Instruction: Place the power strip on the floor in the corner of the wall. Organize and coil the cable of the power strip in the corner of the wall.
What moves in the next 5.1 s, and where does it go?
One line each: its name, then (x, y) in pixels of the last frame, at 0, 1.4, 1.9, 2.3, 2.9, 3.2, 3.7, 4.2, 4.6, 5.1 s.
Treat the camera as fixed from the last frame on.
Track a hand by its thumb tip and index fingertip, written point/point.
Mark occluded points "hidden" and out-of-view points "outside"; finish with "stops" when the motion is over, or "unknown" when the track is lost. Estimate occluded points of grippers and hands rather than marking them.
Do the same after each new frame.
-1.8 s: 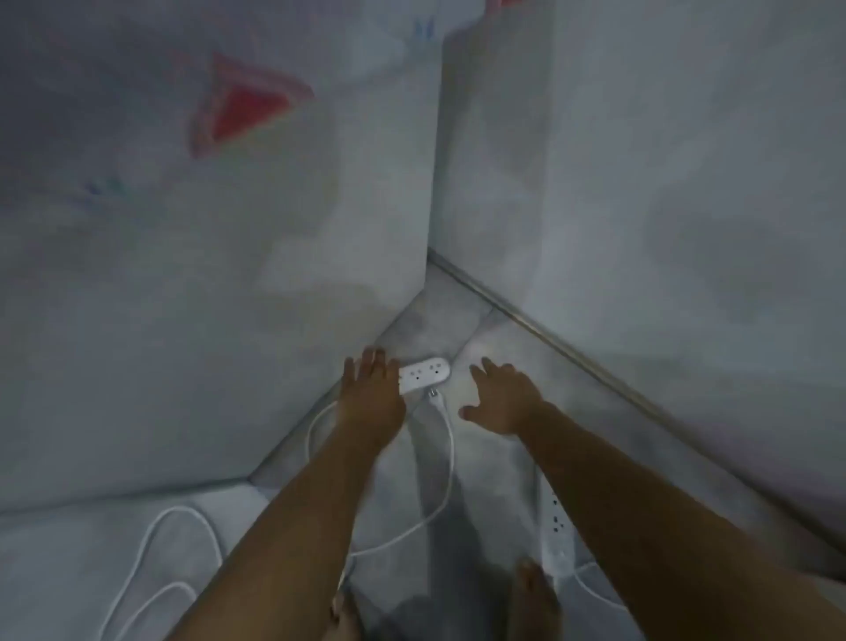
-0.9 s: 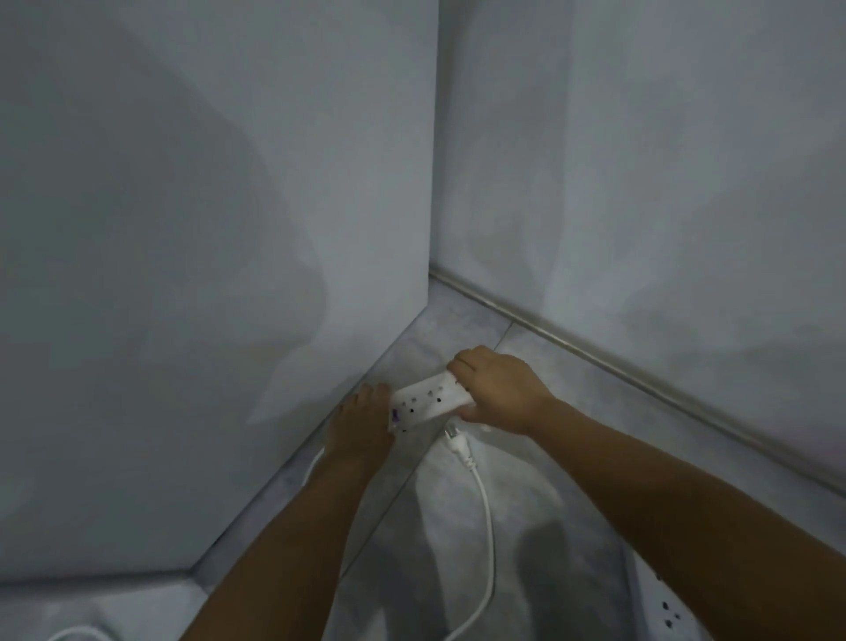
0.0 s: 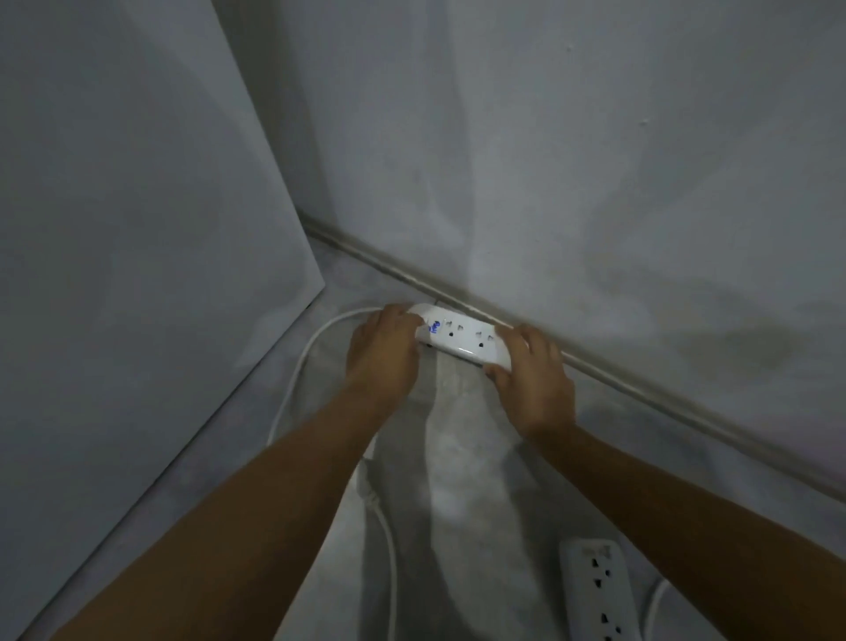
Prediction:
white power cord with plug: (293, 386) (293, 386) (315, 471) (376, 443) (341, 428) (357, 388) (378, 369) (392, 477) (485, 502) (455, 514)
left hand: (410, 342)/(417, 316) (313, 412)/(289, 399) (298, 522)/(304, 507) (359, 539)/(345, 521) (282, 497)/(221, 570) (317, 427)/(304, 441) (364, 329)/(373, 323) (382, 373)/(407, 428) (431, 534)/(421, 498) (427, 534)/(408, 526)
right hand: (491, 361)/(502, 324) (480, 388)/(495, 335) (338, 461)/(339, 480) (351, 398)/(338, 401) (415, 351)/(395, 352) (417, 367)/(404, 379) (353, 403)/(364, 424) (393, 360)/(384, 369) (439, 382)/(451, 385) (413, 355)/(422, 371)

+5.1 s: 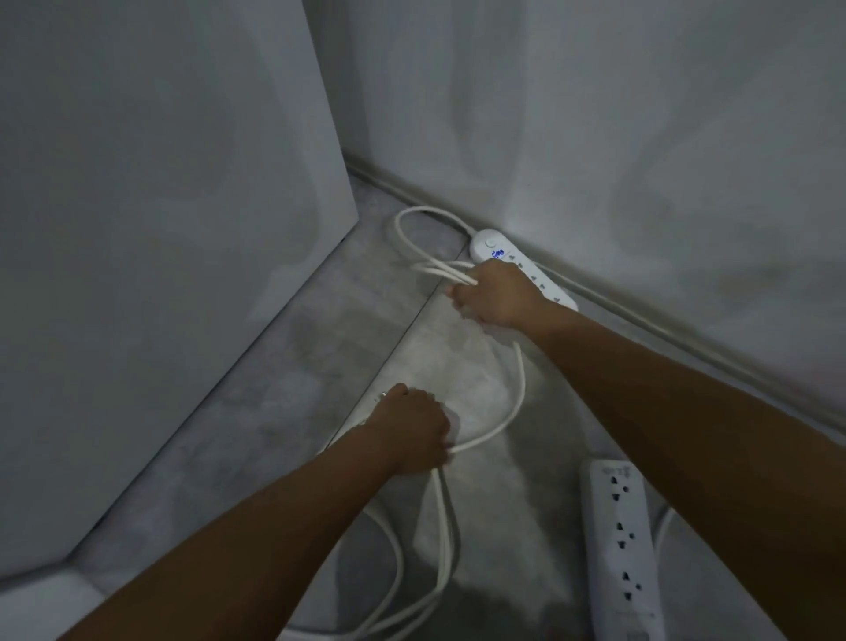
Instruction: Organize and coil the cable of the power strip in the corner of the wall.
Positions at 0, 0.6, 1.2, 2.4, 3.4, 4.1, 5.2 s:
white power cord with plug: (482, 436) (429, 432) (426, 426) (442, 315) (431, 298) (454, 435) (422, 358)
left hand: (458, 449)/(440, 443) (422, 409)/(391, 432) (384, 422)/(340, 426) (422, 239)/(444, 259) (397, 257)/(401, 263) (436, 410)/(404, 445) (359, 241)/(370, 251)
right hand: (449, 287)/(456, 304) (438, 256)/(443, 275) (453, 224)/(451, 245) (458, 230)/(457, 258) (426, 304)/(432, 315) (446, 250)/(454, 257) (446, 242)/(456, 255)

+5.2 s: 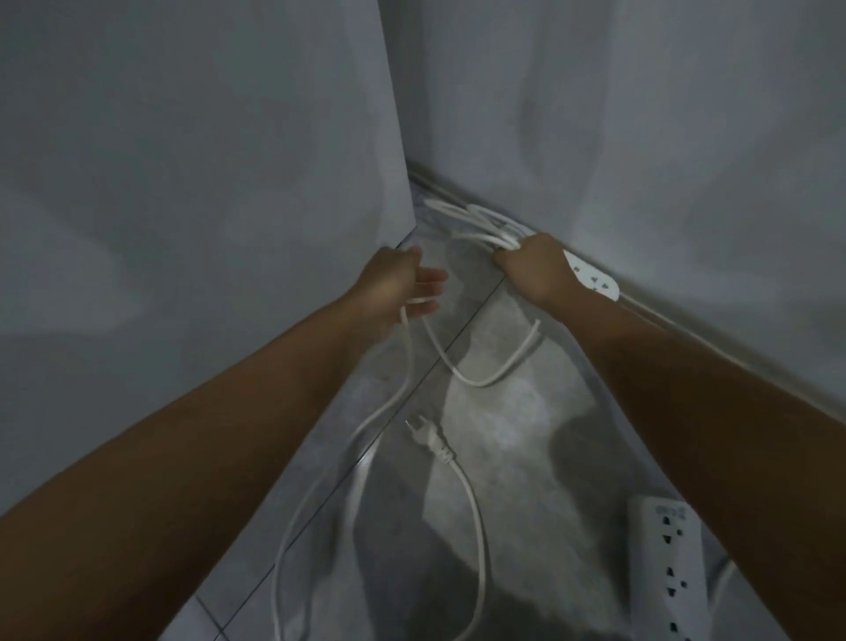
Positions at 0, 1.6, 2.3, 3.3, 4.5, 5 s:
white power cord with plug: (469, 370) (498, 286) (478, 301) (494, 310) (447, 322) (441, 322)
left hand: (415, 250)/(425, 260) (438, 323)/(436, 326) (438, 225)/(462, 223) (407, 441)/(383, 489) (430, 361)/(415, 370) (403, 253)/(415, 304)
right hand: (502, 254)/(511, 268) (494, 232)/(528, 235) (454, 296)/(460, 310) (477, 246)/(471, 271) (449, 276)/(453, 290) (429, 282)/(440, 303)

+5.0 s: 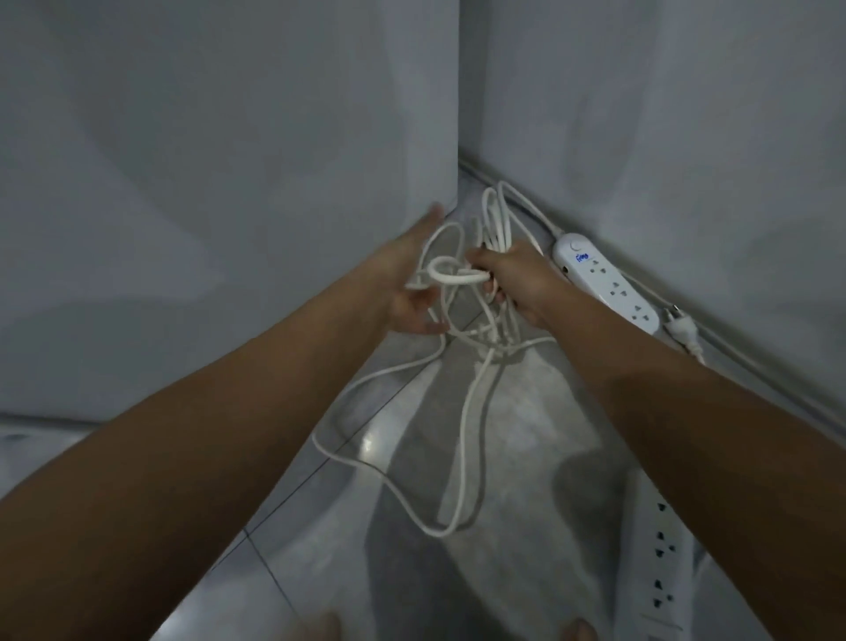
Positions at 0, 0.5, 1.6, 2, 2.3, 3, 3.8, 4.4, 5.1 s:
white power cord with plug: (476, 284) (469, 291) (441, 283) (456, 282) (450, 274) (470, 288) (470, 284) (461, 271) (483, 252)
left hand: (453, 213)/(456, 264) (459, 329)/(425, 240) (356, 352)/(369, 332) (426, 297)/(433, 314) (352, 334)/(344, 347) (437, 424)/(424, 420) (327, 350)/(319, 358) (332, 391)/(300, 390) (429, 327)/(431, 342)
right hand: (469, 249)/(476, 269) (453, 249)/(458, 256) (463, 242)/(472, 252) (453, 247)/(460, 259) (462, 241)/(471, 251) (468, 240)/(480, 244) (464, 241)/(476, 249) (449, 226)/(458, 238) (466, 202)/(467, 212)

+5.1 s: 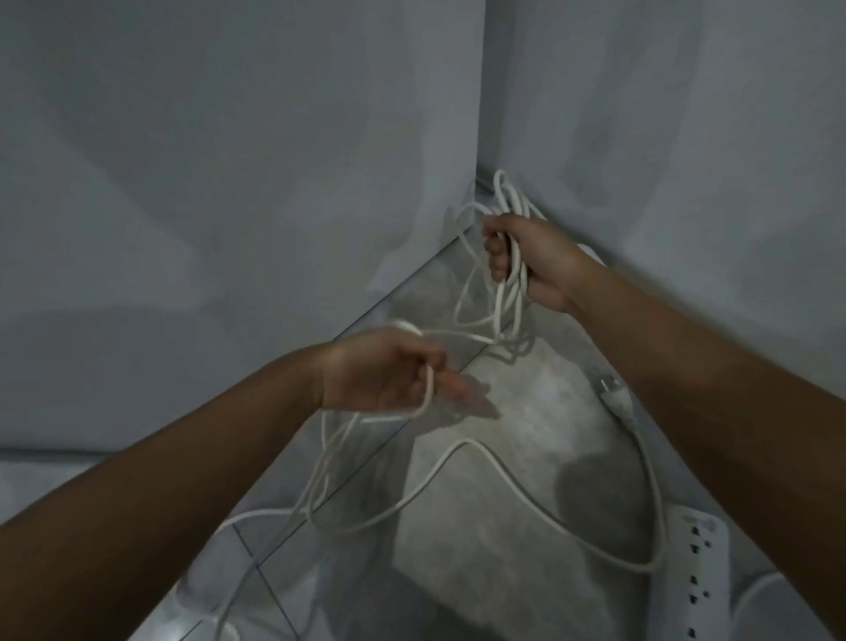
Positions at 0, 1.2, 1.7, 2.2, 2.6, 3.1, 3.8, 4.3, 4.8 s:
white power cord with plug: (505, 278) (488, 289) (500, 275) (520, 257) (532, 252) (514, 264) (528, 257) (541, 245) (554, 249)
left hand: (448, 357)/(451, 373) (416, 250)/(420, 264) (364, 356)/(376, 345) (342, 393)/(336, 397) (332, 443)/(313, 474) (442, 201)/(454, 256) (501, 352)/(489, 342) (458, 439)/(487, 378) (429, 340)/(426, 322)
right hand: (485, 223)/(487, 234) (458, 257)/(465, 261) (495, 224)/(505, 231) (525, 200)/(528, 209) (541, 192)/(542, 200) (502, 212)/(502, 246) (529, 211)/(520, 215) (558, 174)/(575, 187) (577, 182)/(588, 198)

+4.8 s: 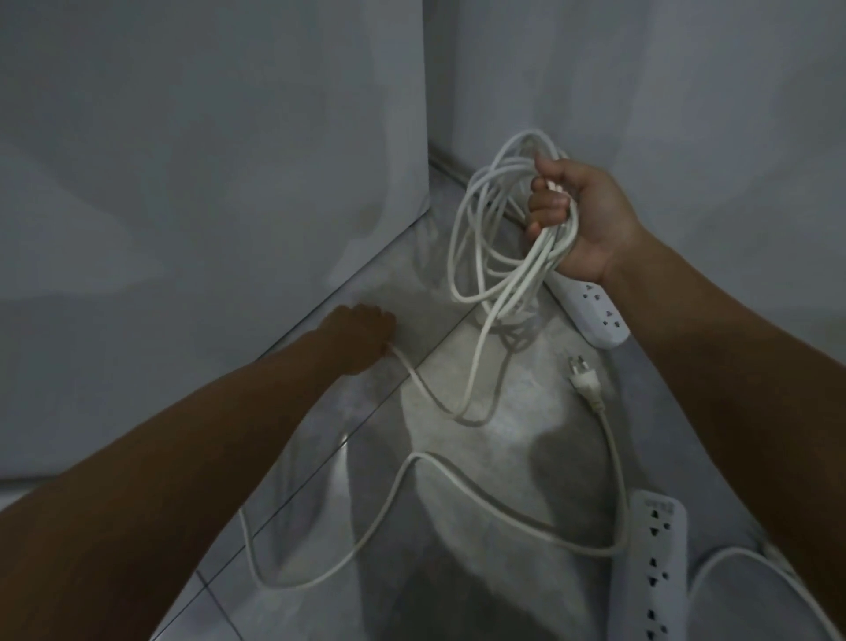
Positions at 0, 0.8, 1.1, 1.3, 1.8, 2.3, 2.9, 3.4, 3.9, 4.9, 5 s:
white power cord with plug: (513, 238) (505, 255) (509, 250) (492, 266) (508, 256) (506, 262) (492, 272) (480, 265) (487, 259) stops
left hand: (389, 336)/(386, 317) (507, 228)/(506, 240) (519, 291)/(501, 277) (484, 342)/(480, 275) (423, 476)/(405, 443) (333, 295)/(328, 293) (441, 198)/(451, 215) (384, 354)/(393, 365) (441, 355)/(438, 372) (451, 209)/(465, 214) (473, 211)/(484, 222)
right hand: (532, 166)/(544, 184) (484, 176)/(479, 218) (486, 228)/(488, 232) (479, 224)/(482, 228) (511, 205)/(527, 211) (499, 223)/(505, 227) (463, 266)/(467, 272) (459, 227)/(461, 239) (483, 208)/(489, 214) (473, 248)/(479, 259) (474, 248)/(464, 262)

